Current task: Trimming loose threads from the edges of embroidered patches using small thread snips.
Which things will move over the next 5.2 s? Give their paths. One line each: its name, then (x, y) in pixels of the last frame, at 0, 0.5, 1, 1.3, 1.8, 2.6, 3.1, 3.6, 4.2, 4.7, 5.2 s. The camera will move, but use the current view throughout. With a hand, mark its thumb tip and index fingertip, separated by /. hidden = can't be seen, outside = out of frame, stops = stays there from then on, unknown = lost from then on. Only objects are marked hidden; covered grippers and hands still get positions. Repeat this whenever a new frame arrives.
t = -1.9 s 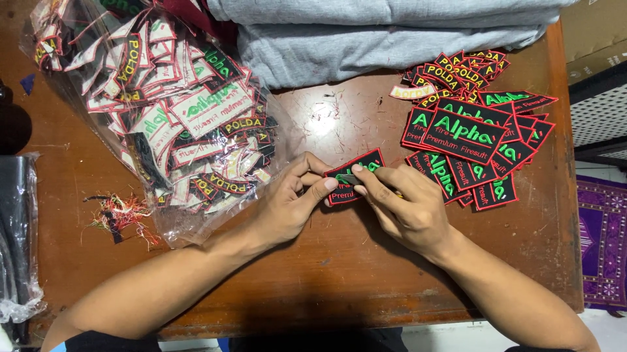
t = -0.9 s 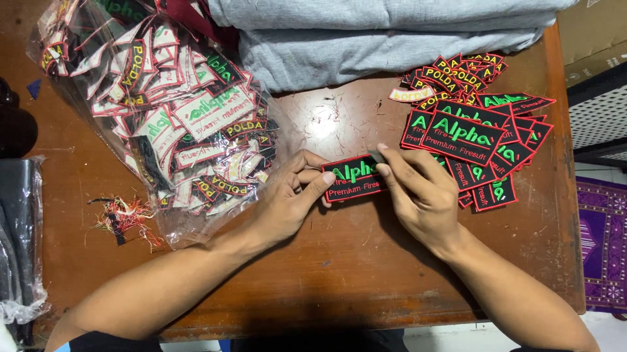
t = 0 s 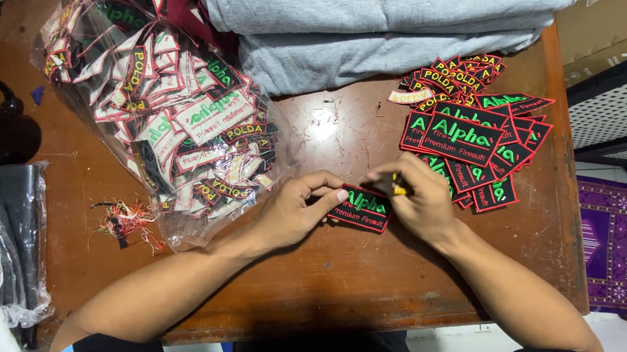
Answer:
black Alpha patch with red border: (361, 207) (356, 179) (358, 182) (357, 189) (356, 190) (353, 192) (354, 195) (354, 197) (355, 197) (356, 195) (352, 167)
yellow-handled thread snips: (390, 183) (389, 175) (377, 178) (376, 178) (375, 181) (375, 180) (376, 182) (375, 182) (375, 183) (388, 170) (375, 175)
left hand: (341, 194)/(350, 191) (324, 174)/(329, 165) (336, 179)/(337, 171) (336, 182)/(337, 174) (333, 181)/(335, 174) (337, 179)/(344, 176) (338, 182)/(345, 178) (339, 182)/(346, 178) (339, 183)/(345, 178) (336, 180)/(343, 175) (322, 170)/(327, 162)
right hand: (373, 177)/(370, 175) (372, 178)/(378, 153) (365, 184)/(363, 163) (366, 181)/(364, 163) (365, 185)/(364, 167) (365, 182)/(360, 171) (364, 181)/(359, 171) (364, 181)/(360, 174) (365, 181)/(359, 176) (369, 170)/(365, 161) (369, 177)/(370, 160)

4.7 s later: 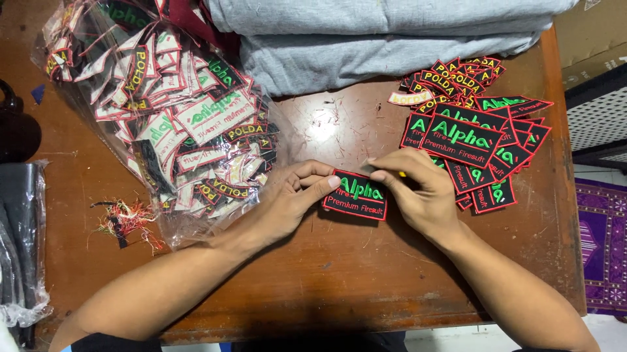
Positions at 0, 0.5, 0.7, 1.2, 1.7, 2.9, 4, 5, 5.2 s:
black Alpha patch with red border: (357, 196) (352, 168) (354, 170) (363, 165) (359, 158) (362, 158) (360, 165) (361, 179) (362, 178)
yellow-handled thread snips: (388, 171) (376, 175) (373, 180) (372, 181) (377, 177) (376, 179) (377, 182) (372, 186) (373, 186)
left hand: (336, 180)/(343, 175) (323, 170)/(327, 162) (328, 170)/(329, 166) (336, 177)/(334, 171) (338, 175)/(336, 167) (339, 178)/(338, 169) (336, 175)/(336, 169) (338, 181)/(340, 173) (338, 181)/(340, 172)
right hand: (369, 170)/(366, 162) (369, 178)/(370, 160) (362, 184)/(358, 166) (363, 185)/(357, 169) (365, 181)/(360, 165) (364, 183)/(356, 172) (366, 191)/(358, 182) (358, 197)/(351, 188) (359, 198)/(351, 189)

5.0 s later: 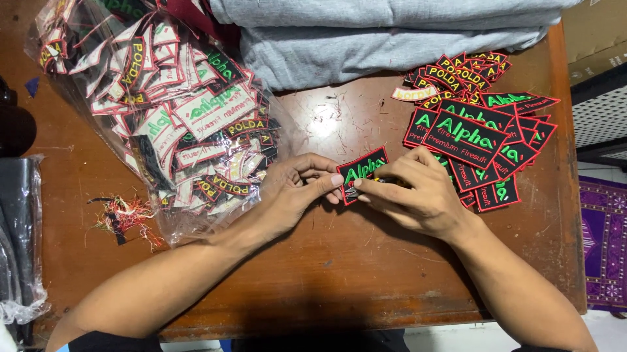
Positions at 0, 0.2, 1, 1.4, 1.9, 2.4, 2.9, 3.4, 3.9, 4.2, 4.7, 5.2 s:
black Alpha patch with red border: (364, 176) (365, 175) (363, 175) (362, 174) (365, 168) (364, 161) (364, 159) (364, 161) (366, 174) (367, 181) (367, 181) (367, 171)
yellow-handled thread snips: (376, 184) (377, 184) (375, 184) (375, 184) (377, 183) (383, 173) (381, 174) (379, 177) (377, 180) stops
right hand: (361, 195)/(355, 186) (362, 196)/(354, 187) (362, 194)/(355, 187) (362, 193)/(355, 186) (365, 196)/(356, 187) (371, 181)/(365, 172) (370, 177)/(361, 171) (369, 181)/(361, 173) (371, 187)/(360, 178) stops

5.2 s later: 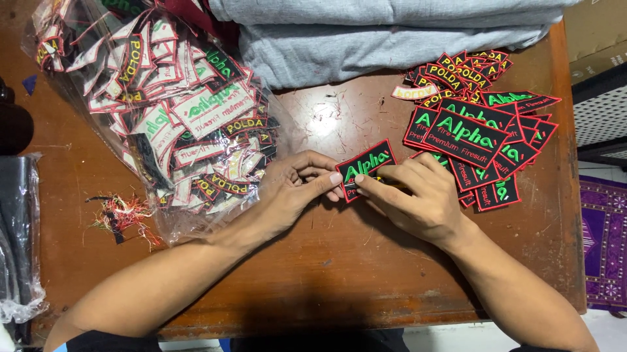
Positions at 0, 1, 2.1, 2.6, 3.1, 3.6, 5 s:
black Alpha patch with red border: (366, 170) (365, 173) (366, 171) (375, 163) (380, 162) (391, 155) (354, 159)
yellow-handled thread snips: (376, 181) (375, 182) (410, 156) (434, 162) (440, 168) (455, 153) (410, 164)
left hand: (341, 177)/(342, 169) (342, 181)/(343, 171) (342, 175)/(341, 166) (329, 167)/(337, 161) (337, 175)/(339, 165) (325, 163)/(336, 161) (333, 172)/(335, 165)
right hand: (368, 186)/(358, 179) (364, 192)/(355, 183) (381, 159)/(382, 143) (405, 150)/(404, 156) (416, 148)/(411, 154) (426, 138)/(417, 148) (386, 177)/(376, 156)

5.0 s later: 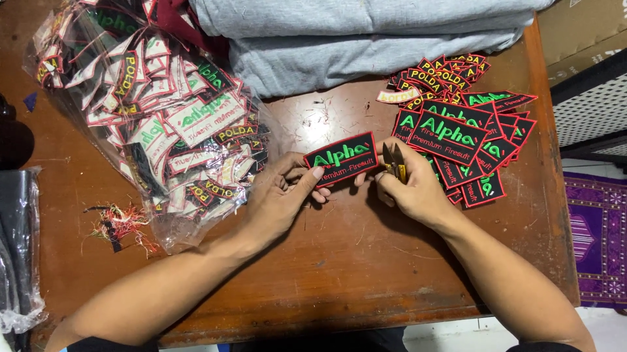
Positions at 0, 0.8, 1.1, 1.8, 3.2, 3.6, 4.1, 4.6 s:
black Alpha patch with red border: (341, 160) (329, 191) (324, 191) (324, 193) (316, 190) stops
yellow-handled thread snips: (395, 163) (388, 177) (384, 177) (391, 175) (367, 181) (365, 181) (366, 184) (377, 174)
left hand: (321, 173)/(323, 167) (342, 189)/(345, 181) (336, 187)/(339, 181) (335, 189)/(339, 182) (334, 183)/(335, 177) (329, 181)/(331, 179) (331, 187)/(333, 185) (327, 185)/(329, 187)
right hand: (374, 177)/(362, 157) (360, 180)/(348, 164) (358, 180)/(351, 174) (361, 179)/(361, 178) (357, 183)/(353, 172) (357, 184)/(351, 175) (358, 184)/(351, 181) (366, 173)/(360, 167)

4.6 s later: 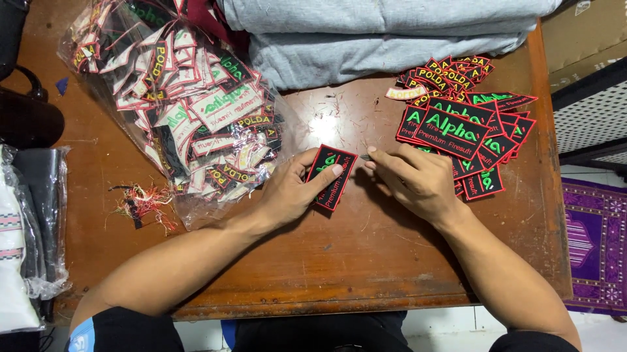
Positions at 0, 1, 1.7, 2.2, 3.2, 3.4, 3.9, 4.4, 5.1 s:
black Alpha patch with red border: (331, 177) (333, 180) (331, 179) (332, 179) (331, 178) (333, 179) (332, 178) (336, 184) (339, 163)
yellow-handled thread snips: (385, 162) (386, 163) (379, 165) (375, 167) (374, 167) (382, 156) (383, 161) (389, 158) (398, 160)
left hand: (340, 169)/(341, 172) (344, 169)/(343, 174) (343, 169)/(342, 174) (344, 169)/(342, 176) (342, 169)/(339, 177) (343, 171)/(339, 179) (343, 166)/(339, 175) (350, 175)/(346, 185) (336, 164)/(341, 178)
right hand: (375, 161)/(370, 156) (376, 161)/(368, 156) (372, 164)/(367, 158) (369, 168)/(364, 161) (364, 173)/(372, 157) (374, 159)/(381, 146) (371, 164)/(379, 152) (368, 166)/(377, 137) (382, 158)/(384, 140)

